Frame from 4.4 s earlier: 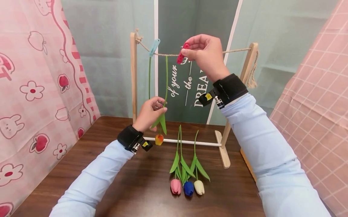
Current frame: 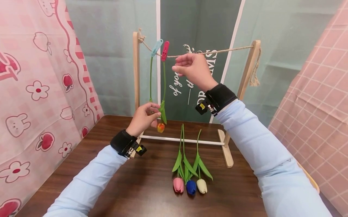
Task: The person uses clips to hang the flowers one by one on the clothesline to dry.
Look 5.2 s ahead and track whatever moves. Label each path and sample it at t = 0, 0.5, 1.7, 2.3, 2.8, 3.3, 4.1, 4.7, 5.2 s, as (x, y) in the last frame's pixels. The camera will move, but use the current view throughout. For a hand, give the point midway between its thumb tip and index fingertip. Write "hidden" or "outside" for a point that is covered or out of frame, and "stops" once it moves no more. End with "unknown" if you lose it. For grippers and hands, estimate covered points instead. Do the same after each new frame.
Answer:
left hand: (163, 111) (165, 115) (167, 123) (168, 129) (170, 134) (171, 139) (173, 146) stops
right hand: (177, 64) (184, 77) (191, 106) (194, 118) (197, 127) (203, 133) (218, 141) (241, 137) (264, 142)

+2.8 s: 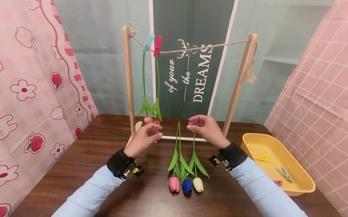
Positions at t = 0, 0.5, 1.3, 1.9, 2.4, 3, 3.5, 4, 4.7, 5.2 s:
left hand: (165, 133) (166, 138) (168, 145) (168, 146) stops
right hand: (192, 125) (199, 132) (214, 140) (238, 134) (261, 140) (268, 148) unknown

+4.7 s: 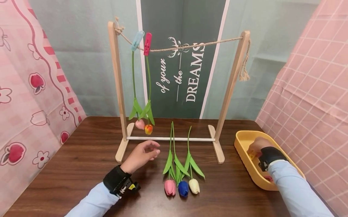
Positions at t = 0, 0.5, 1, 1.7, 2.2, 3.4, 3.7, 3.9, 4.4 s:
yellow clothespin: (254, 154) (255, 153) (255, 143) (241, 135) (224, 137) (205, 142) stops
left hand: (162, 151) (161, 151) (160, 150) (160, 146) (163, 147) (175, 152) (175, 153) (175, 154) (171, 150)
right hand: (257, 154) (259, 150) (258, 141) (244, 130) (226, 131) (206, 137) stops

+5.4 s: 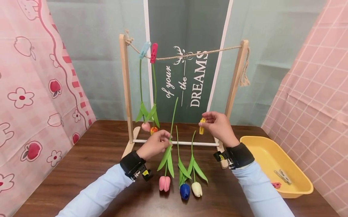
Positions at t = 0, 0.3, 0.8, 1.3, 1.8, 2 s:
yellow clothespin: (202, 126) (200, 117) (195, 101) (188, 86) (182, 69) (179, 60)
pink tulip: (170, 145) (170, 139) (170, 130) (169, 121) (168, 112) (168, 110)
left hand: (174, 142) (174, 138) (174, 130) (173, 122) (173, 113) (172, 111)
right hand: (205, 121) (203, 111) (198, 95) (190, 80) (185, 60) (183, 51)

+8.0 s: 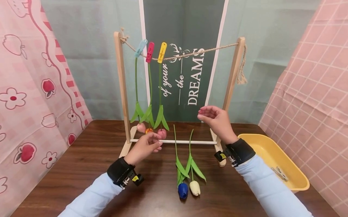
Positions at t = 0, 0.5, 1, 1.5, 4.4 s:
left hand: (164, 142) (163, 147) (163, 151) (163, 153) (164, 156)
right hand: (203, 113) (207, 122) (216, 128) (232, 134) (277, 163)

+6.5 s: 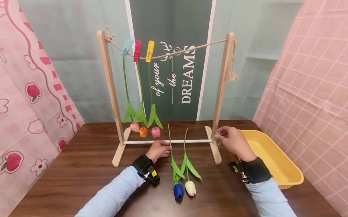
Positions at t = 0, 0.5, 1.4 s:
gray clothespin: (218, 139) (213, 139) (209, 140)
right hand: (221, 137) (216, 137) (213, 137)

